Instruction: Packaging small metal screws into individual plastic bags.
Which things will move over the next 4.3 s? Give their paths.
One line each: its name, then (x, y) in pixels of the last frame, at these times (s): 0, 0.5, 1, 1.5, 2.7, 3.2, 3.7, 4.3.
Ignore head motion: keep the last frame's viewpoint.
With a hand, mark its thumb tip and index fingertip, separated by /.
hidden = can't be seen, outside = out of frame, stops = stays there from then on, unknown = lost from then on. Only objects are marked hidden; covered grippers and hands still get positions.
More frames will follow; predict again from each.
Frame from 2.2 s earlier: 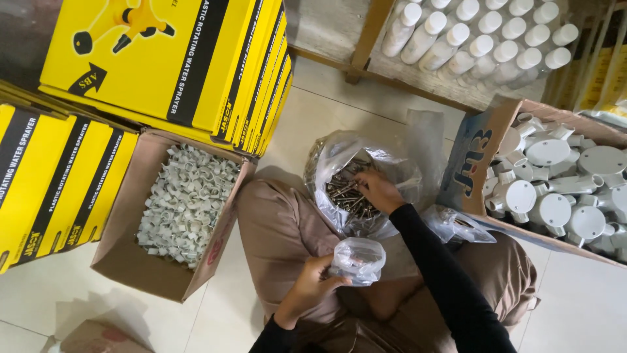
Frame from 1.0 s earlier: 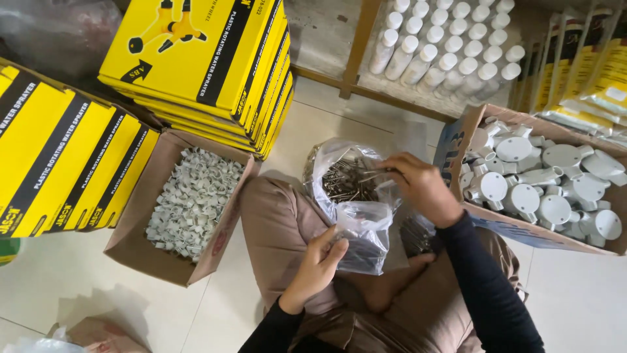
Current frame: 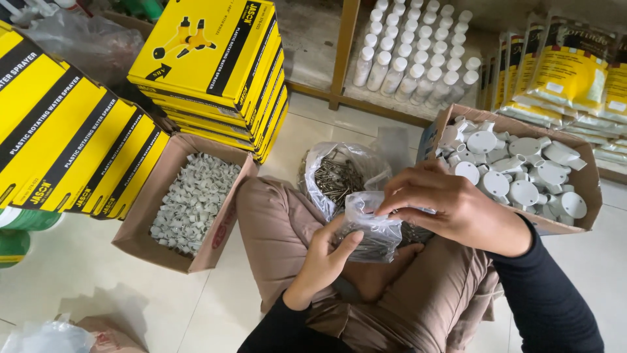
small clear plastic bag of screws: (372, 229) (371, 228) (366, 226) (368, 222) (360, 217) (338, 226) (353, 241) (340, 222)
left hand: (360, 232)/(368, 213) (359, 231)/(367, 225) (349, 229)/(358, 225) (350, 228)/(361, 210) (349, 227)/(351, 203) (328, 235)/(330, 222) (344, 251)/(333, 246) (334, 232)/(329, 226)
right hand: (396, 228)/(382, 213) (394, 217)/(398, 207) (389, 215)/(384, 204) (396, 242)/(381, 204) (376, 222)/(377, 209) (405, 170)/(395, 171) (340, 175)/(331, 165) (338, 182)/(341, 177)

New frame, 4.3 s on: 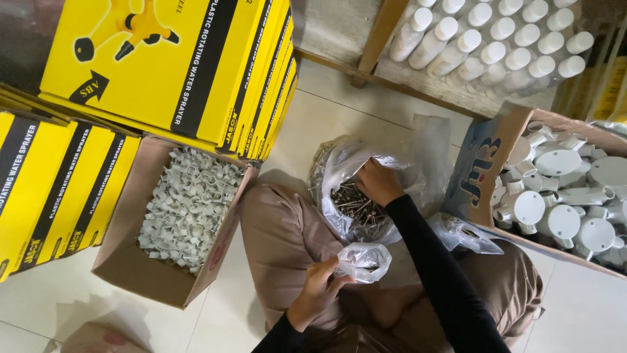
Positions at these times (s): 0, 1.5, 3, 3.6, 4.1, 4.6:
small clear plastic bag of screws: (362, 263) (352, 258) outside outside outside outside
left hand: (355, 276)/(348, 267) (343, 269)/(342, 262) outside/(407, 341) outside/(407, 342) outside/(394, 339) outside/(406, 327)
right hand: (357, 183)/(361, 176) (367, 169)/(360, 158) outside outside outside outside

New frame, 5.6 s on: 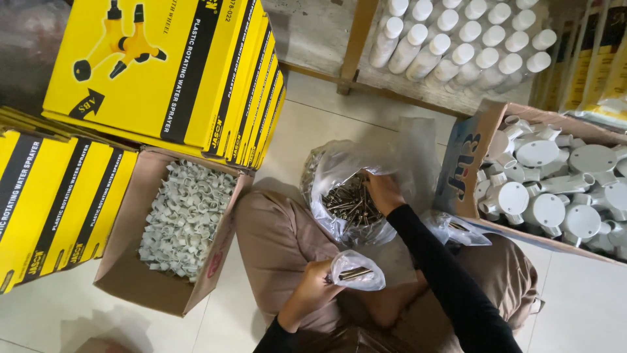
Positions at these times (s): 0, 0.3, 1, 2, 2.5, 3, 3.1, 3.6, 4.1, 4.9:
small clear plastic bag of screws: (357, 272) (355, 265) (353, 261) (395, 350) (389, 334) (387, 320) (382, 320) (376, 317) (363, 291) (361, 258)
bunch of metal screws: hidden hidden (356, 178) outside hidden hidden hidden hidden hidden hidden
left hand: (354, 280)/(353, 267) (351, 271)/(353, 260) (352, 277)/(349, 255) outside/(381, 295) (374, 338)/(369, 291) (369, 318)/(356, 269) (364, 316)/(359, 273) (382, 320)/(380, 299) (372, 305)/(371, 289) (365, 266)/(367, 243)
right hand: (365, 184)/(359, 171) (356, 179)/(349, 169) (377, 188)/(363, 174) outside outside (418, 349)/outside outside/(413, 343) (407, 346)/(407, 344) (386, 303)/(387, 294) (361, 159)/(359, 151)

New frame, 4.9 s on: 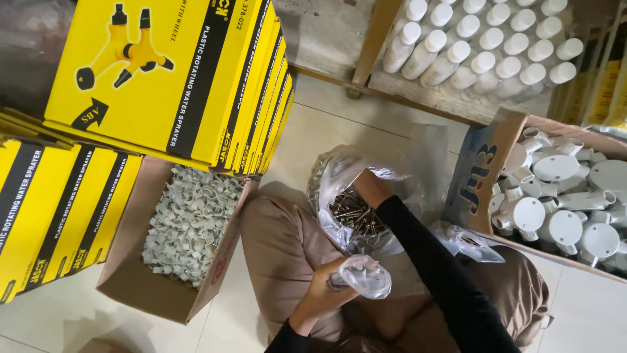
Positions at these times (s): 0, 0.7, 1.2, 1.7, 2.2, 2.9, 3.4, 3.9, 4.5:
small clear plastic bag of screws: (362, 277) (348, 262) (342, 266) (363, 293) outside outside outside (376, 317) (366, 290)
bunch of metal screws: hidden hidden (361, 174) (409, 287) outside hidden hidden hidden hidden
left hand: (366, 286)/(369, 262) (348, 275)/(350, 258) (343, 274)/(344, 262) (341, 300)/(356, 280) outside/(395, 327) outside/(393, 332) outside/(375, 315) (386, 337)/(377, 325) (358, 304)/(370, 286)
right hand: (364, 166)/(362, 158) (350, 179)/(339, 161) (362, 181)/(365, 180) (424, 298)/(422, 274) outside outside outside (418, 314)/(408, 306) (373, 195)/(360, 182)

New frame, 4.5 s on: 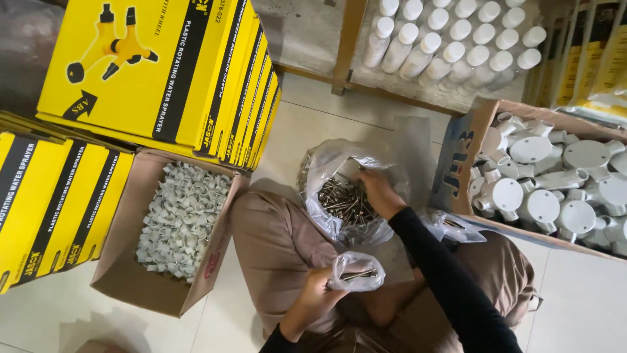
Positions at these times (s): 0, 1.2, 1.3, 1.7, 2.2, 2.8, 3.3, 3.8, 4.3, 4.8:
small clear plastic bag of screws: (357, 273) (346, 265) (346, 266) (346, 285) (377, 328) outside (382, 351) (375, 338) (355, 311) (342, 293)
bunch of metal screws: hidden (355, 174) (353, 177) (369, 196) (407, 352) outside (390, 352) hidden hidden hidden
left hand: (349, 286)/(360, 269) (342, 279)/(348, 262) (343, 281)/(348, 263) (347, 300)/(349, 279) (380, 346)/(375, 303) outside/(380, 319) (376, 348)/(378, 302) (370, 340)/(367, 321) (347, 327)/(351, 299) (341, 295)/(338, 282)
right hand: (363, 186)/(350, 175) (351, 184)/(343, 171) (351, 185)/(341, 176) (366, 206)/(364, 193) outside/(422, 338) outside outside (410, 352)/outside (421, 293)/(416, 281) (368, 195)/(359, 191)

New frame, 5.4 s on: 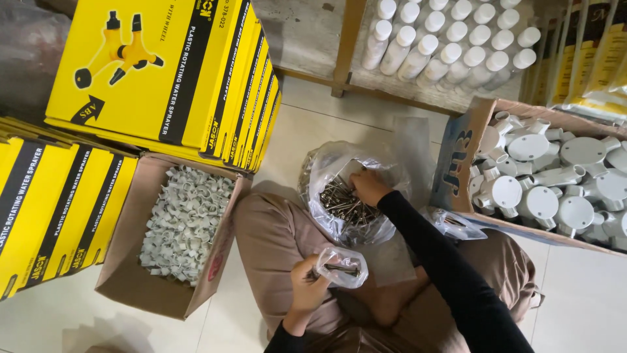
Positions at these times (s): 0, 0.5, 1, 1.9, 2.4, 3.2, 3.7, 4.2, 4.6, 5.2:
small clear plastic bag of screws: (341, 268) (339, 268) (341, 268) (388, 338) (377, 332) (380, 332) (339, 286) (334, 275) (330, 264) (343, 267)
bunch of metal screws: hidden (353, 193) (364, 185) (391, 315) (370, 329) hidden hidden hidden hidden hidden
bunch of metal screws: hidden hidden hidden hidden hidden hidden hidden hidden (348, 197) (376, 236)
left hand: (336, 269)/(336, 260) (335, 270)/(335, 260) (332, 268)/(336, 257) (377, 333)/(380, 288) (364, 310)/(362, 275) (368, 321)/(361, 278) (328, 284)/(330, 258) (329, 266)/(326, 254) (325, 259)/(323, 245) (337, 263)/(333, 235)
right hand: (353, 196)/(352, 188) (356, 201)/(352, 193) (362, 194)/(361, 190) (392, 325)/(387, 314) (373, 345)/(358, 328) (375, 336)/(367, 316) (382, 207)/(376, 201) (348, 210)/(340, 194) (351, 201)/(349, 193) (397, 234)/(387, 221)

